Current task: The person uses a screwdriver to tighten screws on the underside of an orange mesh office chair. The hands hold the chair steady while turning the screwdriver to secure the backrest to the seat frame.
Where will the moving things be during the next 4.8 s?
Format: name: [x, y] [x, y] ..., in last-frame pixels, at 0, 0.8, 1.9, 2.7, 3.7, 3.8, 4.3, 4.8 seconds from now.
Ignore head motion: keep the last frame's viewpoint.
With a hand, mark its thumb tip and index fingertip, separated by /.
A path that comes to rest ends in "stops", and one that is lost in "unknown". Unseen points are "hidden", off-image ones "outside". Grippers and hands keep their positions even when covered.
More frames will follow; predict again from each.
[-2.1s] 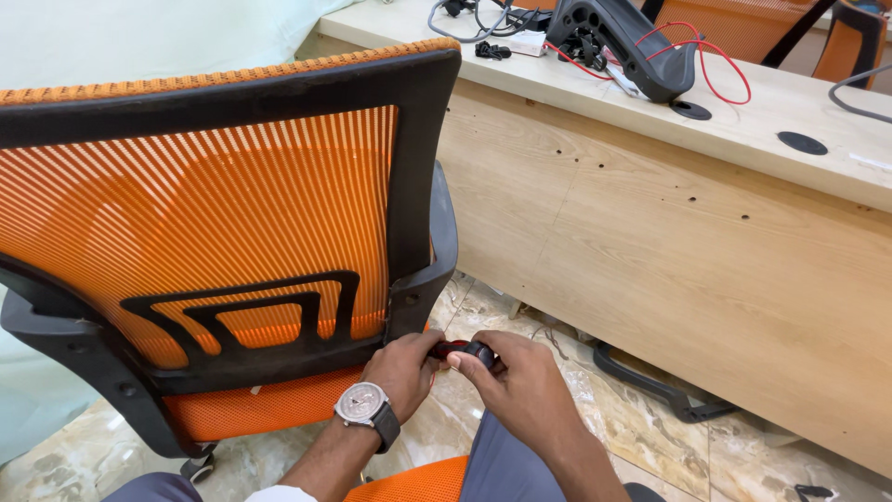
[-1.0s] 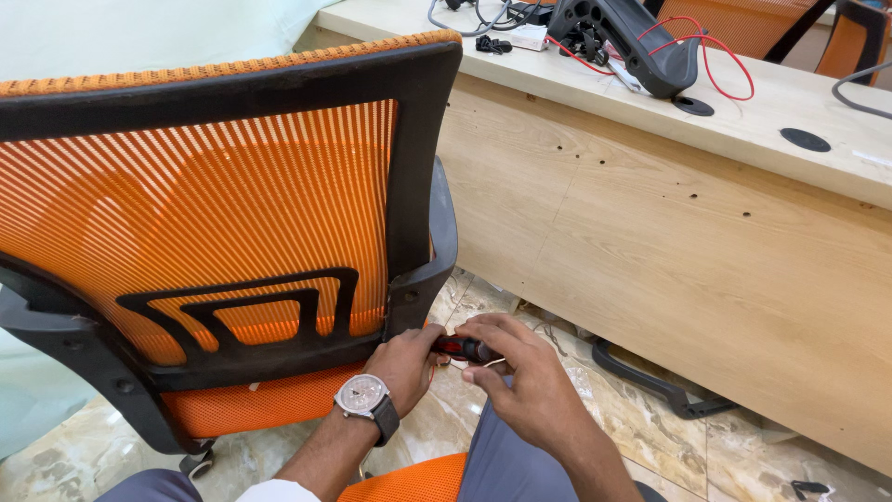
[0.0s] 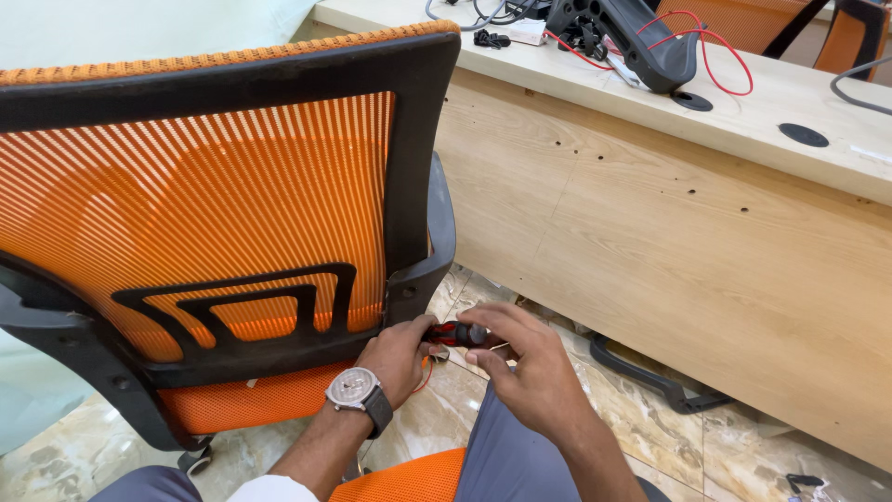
right hand: [462, 356]/[456, 319] [451, 355]/[478, 335] [458, 352]/[474, 307] [456, 364]/[469, 339] [453, 351]/[465, 317] [456, 359]/[455, 308] stops

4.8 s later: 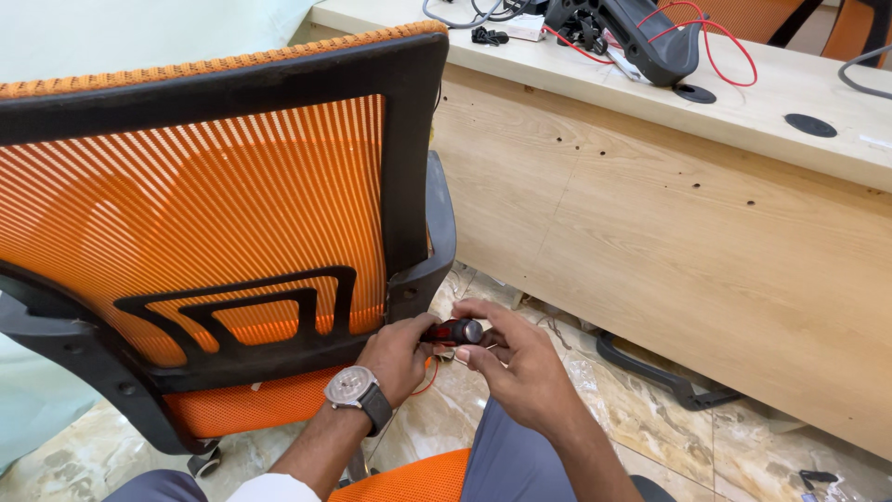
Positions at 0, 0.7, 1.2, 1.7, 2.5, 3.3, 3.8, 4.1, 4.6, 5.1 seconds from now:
left hand: [431, 345]/[439, 324] [445, 356]/[441, 328] [449, 359]/[448, 329] [443, 354]/[441, 331] [443, 349]/[439, 328] [434, 344]/[442, 330] [436, 351]/[439, 338] [430, 343]/[434, 317] [438, 349]/[436, 329] [443, 349]/[428, 322]
right hand: [458, 353]/[457, 313] [474, 353]/[481, 325] [485, 357]/[485, 338] [477, 353]/[490, 343] [477, 344]/[470, 315] [452, 336]/[473, 337] [444, 344]/[462, 329] [460, 343]/[462, 308] [453, 356]/[450, 325] [458, 350]/[461, 314]

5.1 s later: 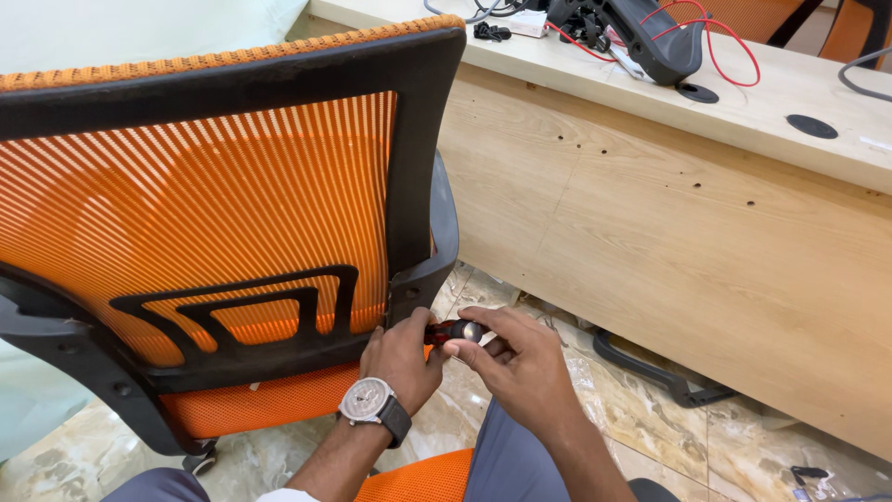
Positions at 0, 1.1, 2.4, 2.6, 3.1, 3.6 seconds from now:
red and black screwdriver: [453, 332] [455, 339] [466, 341] [465, 355] [498, 351] [475, 343]
left hand: [444, 349]/[430, 322] [435, 351]/[439, 330] [440, 353]/[440, 341] [439, 362]/[448, 346] [478, 384]/[468, 360] [445, 346]/[422, 328]
right hand: [460, 351]/[463, 314] [447, 357]/[456, 312] [439, 337]/[464, 346] [438, 368]/[452, 338] [494, 346]/[503, 337] [494, 361]/[499, 333]

